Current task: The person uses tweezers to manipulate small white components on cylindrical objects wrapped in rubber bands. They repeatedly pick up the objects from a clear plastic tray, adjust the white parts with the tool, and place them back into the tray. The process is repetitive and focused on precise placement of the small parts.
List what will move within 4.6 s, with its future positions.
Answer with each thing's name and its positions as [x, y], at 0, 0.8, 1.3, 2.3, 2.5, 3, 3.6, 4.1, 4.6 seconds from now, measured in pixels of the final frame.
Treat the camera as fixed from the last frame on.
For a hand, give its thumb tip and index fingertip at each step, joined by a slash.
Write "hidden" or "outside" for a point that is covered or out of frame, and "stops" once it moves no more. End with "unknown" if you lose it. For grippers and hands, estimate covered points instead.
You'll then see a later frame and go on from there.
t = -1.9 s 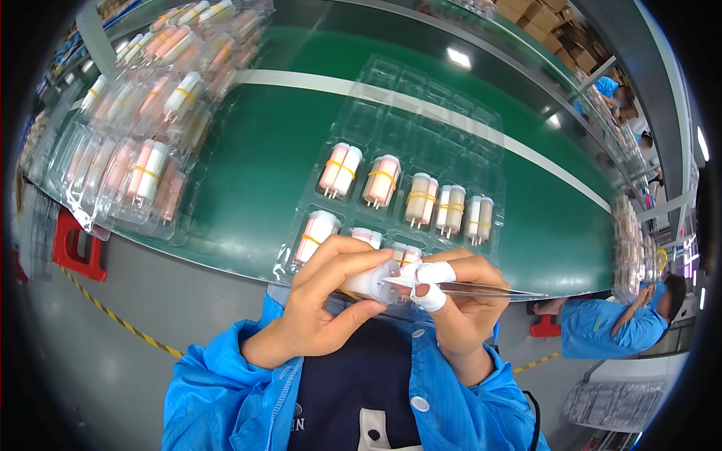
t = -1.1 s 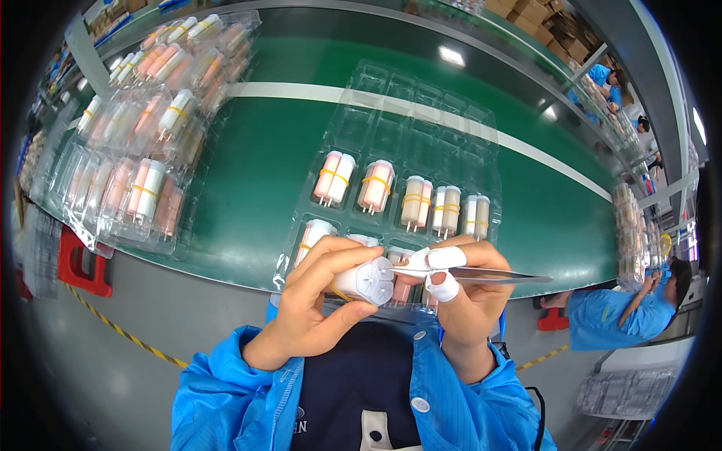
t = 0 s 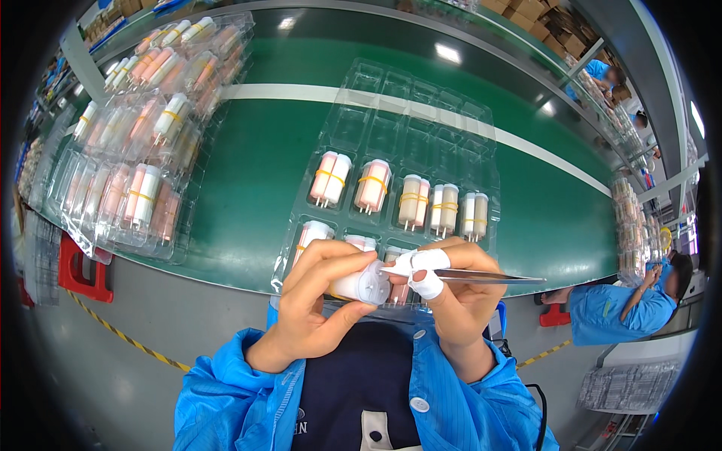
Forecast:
metal tweezers with white tips: [463, 276] [469, 270] [482, 262] [463, 284] [461, 281] [461, 279] [466, 282] [465, 284] [468, 277]
rubber-banded bundle of cylinders: [359, 282] [362, 287] [357, 277] [371, 278] stops
left hand: [375, 306]/[371, 256] [374, 305]/[380, 262] [377, 309]/[370, 245] [375, 295]/[379, 251] [371, 292]/[379, 248] [373, 293]/[379, 249] [373, 292]/[383, 252] [373, 294]/[381, 253] [363, 288]/[379, 252]
right hand: [411, 276]/[416, 260] [410, 280]/[409, 270] [457, 269]/[464, 238] [416, 290]/[428, 262] [416, 285]/[425, 259] [418, 281]/[425, 258] [420, 283]/[427, 266] [416, 285]/[422, 267] [412, 281]/[412, 269]

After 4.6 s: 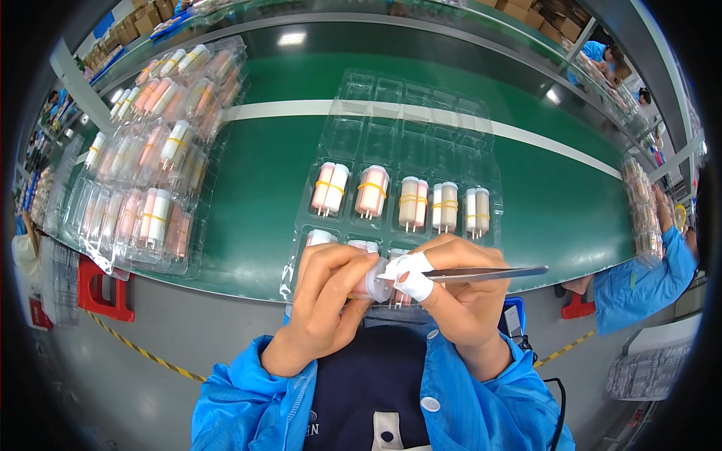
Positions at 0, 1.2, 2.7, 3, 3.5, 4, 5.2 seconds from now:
metal tweezers with white tips: [463, 274] [456, 289] [455, 285] [455, 279] [454, 276] [455, 261] [457, 279]
rubber-banded bundle of cylinders: [369, 280] [352, 273] [360, 281] [361, 281] [361, 281] [361, 283] [355, 276]
left hand: [366, 291]/[376, 255] [340, 293]/[365, 233] [375, 297]/[367, 256] [374, 297]/[368, 256] [374, 298]/[368, 257] [368, 302]/[368, 261] [370, 293]/[356, 247]
right hand: [407, 281]/[406, 270] [408, 304]/[416, 272] [406, 289]/[412, 269] [406, 284]/[408, 266] [408, 287]/[406, 270] [406, 274]/[405, 260] [413, 290]/[417, 265]

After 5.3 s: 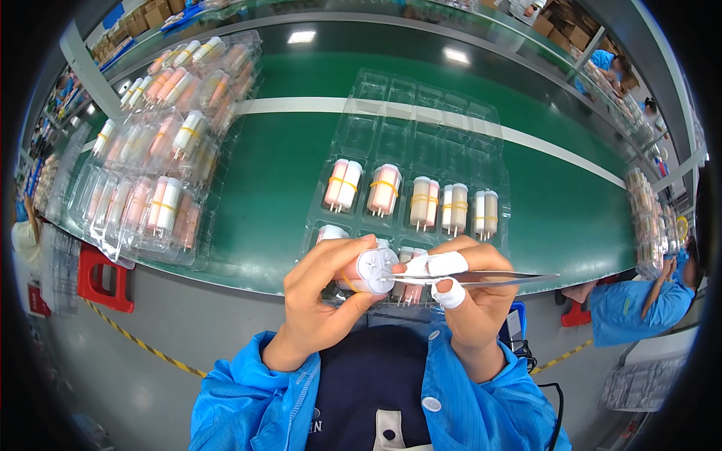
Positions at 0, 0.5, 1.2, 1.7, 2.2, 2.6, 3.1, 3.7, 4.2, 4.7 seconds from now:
metal tweezers with white tips: [472, 278] [475, 278] [468, 279] [467, 275] [467, 274] [463, 279] [472, 256] [470, 277] [472, 281] [467, 276]
left hand: [380, 291]/[369, 241] [383, 291]/[367, 243] [379, 287]/[363, 259] [374, 284]/[364, 257] [373, 282]/[362, 255] [376, 288]/[368, 259] [372, 289]/[374, 259] [372, 295]/[371, 238] [378, 289]/[364, 256] [378, 288]/[366, 260]
right hand: [427, 290]/[433, 264] [429, 291]/[436, 261] [416, 280]/[424, 257] [419, 276]/[422, 256] [416, 276]/[419, 255] [411, 277]/[414, 258] [419, 265]/[415, 252] [423, 281]/[428, 259] [424, 282]/[433, 259] [418, 280]/[424, 258]

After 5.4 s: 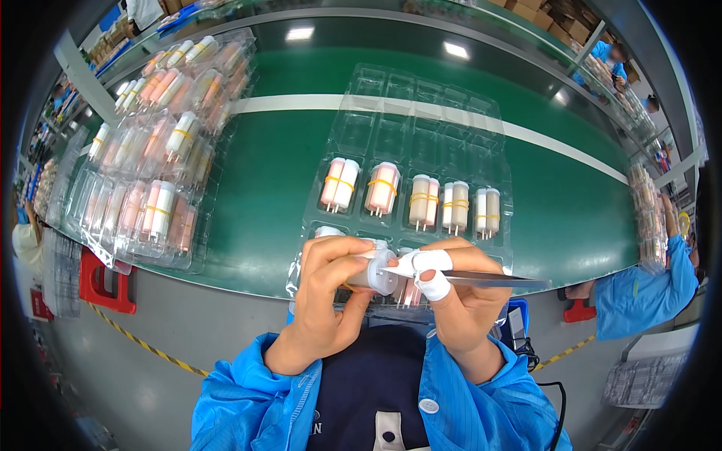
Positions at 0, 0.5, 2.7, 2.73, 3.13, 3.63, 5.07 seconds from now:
metal tweezers with white tips: [466, 277] [467, 274] [476, 280] [475, 280] [475, 284] [471, 288] [474, 260]
rubber-banded bundle of cylinders: [371, 272] [371, 268] [368, 276] [368, 276] [371, 278] [368, 280] [379, 285]
left hand: [371, 288]/[363, 260] [370, 284]/[365, 260] [378, 295]/[356, 258] [377, 294]/[357, 258] [374, 291]/[357, 263] [377, 290]/[351, 268] [368, 290]/[385, 273]

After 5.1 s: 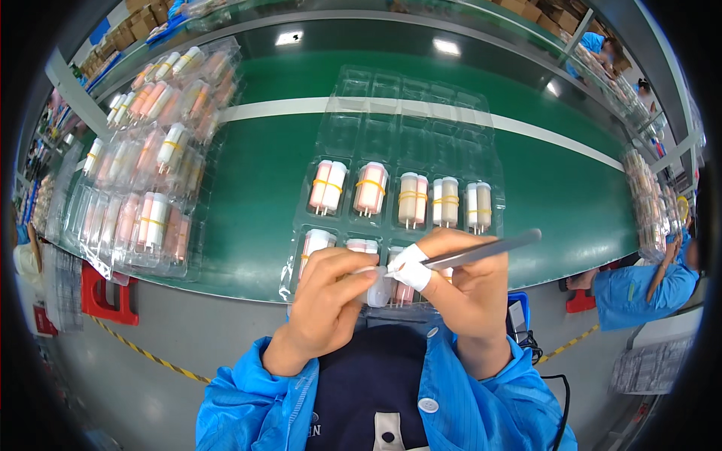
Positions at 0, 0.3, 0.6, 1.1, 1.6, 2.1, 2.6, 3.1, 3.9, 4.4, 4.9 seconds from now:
metal tweezers with white tips: [463, 256] [463, 255] [468, 266] [454, 288] [449, 297] [437, 326] [454, 291] [563, 250] [552, 231] [553, 236] [548, 229]
rubber-banded bundle of cylinders: [370, 285] [360, 281] [346, 270] [346, 266] [355, 270] [348, 277] [362, 287] [376, 272] [400, 258] [309, 172] hidden
left hand: [360, 291]/[374, 273] [362, 292]/[359, 264] [360, 297]/[339, 242] [343, 291]/[348, 231] [330, 279]/[356, 231] [323, 291]/[350, 244] [380, 308]/[363, 253] [388, 283]/[377, 240] [437, 265]/[422, 222] [332, 167]/[313, 138] [353, 123]/[333, 103]
right hand: [410, 273]/[404, 262] [416, 271]/[413, 251] [425, 273]/[430, 249] [402, 299]/[408, 267] [394, 313]/[399, 280] [378, 337]/[387, 307] [409, 298]/[416, 268] [556, 243]/[549, 222] [540, 219]/[537, 209] [540, 221]/[541, 212] [535, 216]/[534, 208]

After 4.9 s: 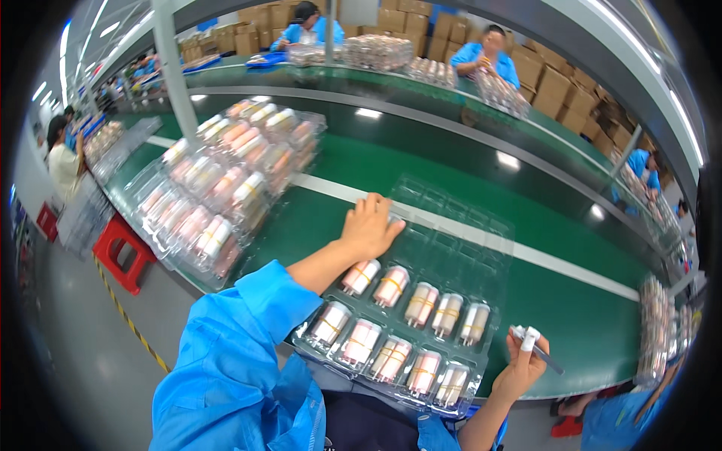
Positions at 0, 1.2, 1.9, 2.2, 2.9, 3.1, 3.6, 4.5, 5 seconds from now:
metal tweezers with white tips: [537, 351] [522, 339] [539, 352] [523, 373] [431, 376] [429, 374] [430, 373] [426, 372] [437, 368]
rubber-banded bundle of cylinders: [244, 140] hidden [234, 199] [346, 333] [360, 353] stops
left hand: [398, 225]/[387, 202] [249, 145]/[242, 131] [215, 191]/[254, 165] [348, 350]/[356, 304] [365, 373]/[381, 330] [364, 372]/[381, 330] [363, 371]/[378, 329] [363, 373]/[377, 331] [358, 368]/[382, 337]
right hand: [528, 337]/[530, 331] [510, 328]/[510, 323] [534, 338]/[536, 329] [513, 367]/[513, 352] [387, 373]/[398, 352] [386, 371]/[398, 351] [392, 370]/[399, 353] [393, 368]/[399, 353] [393, 370]/[390, 359]

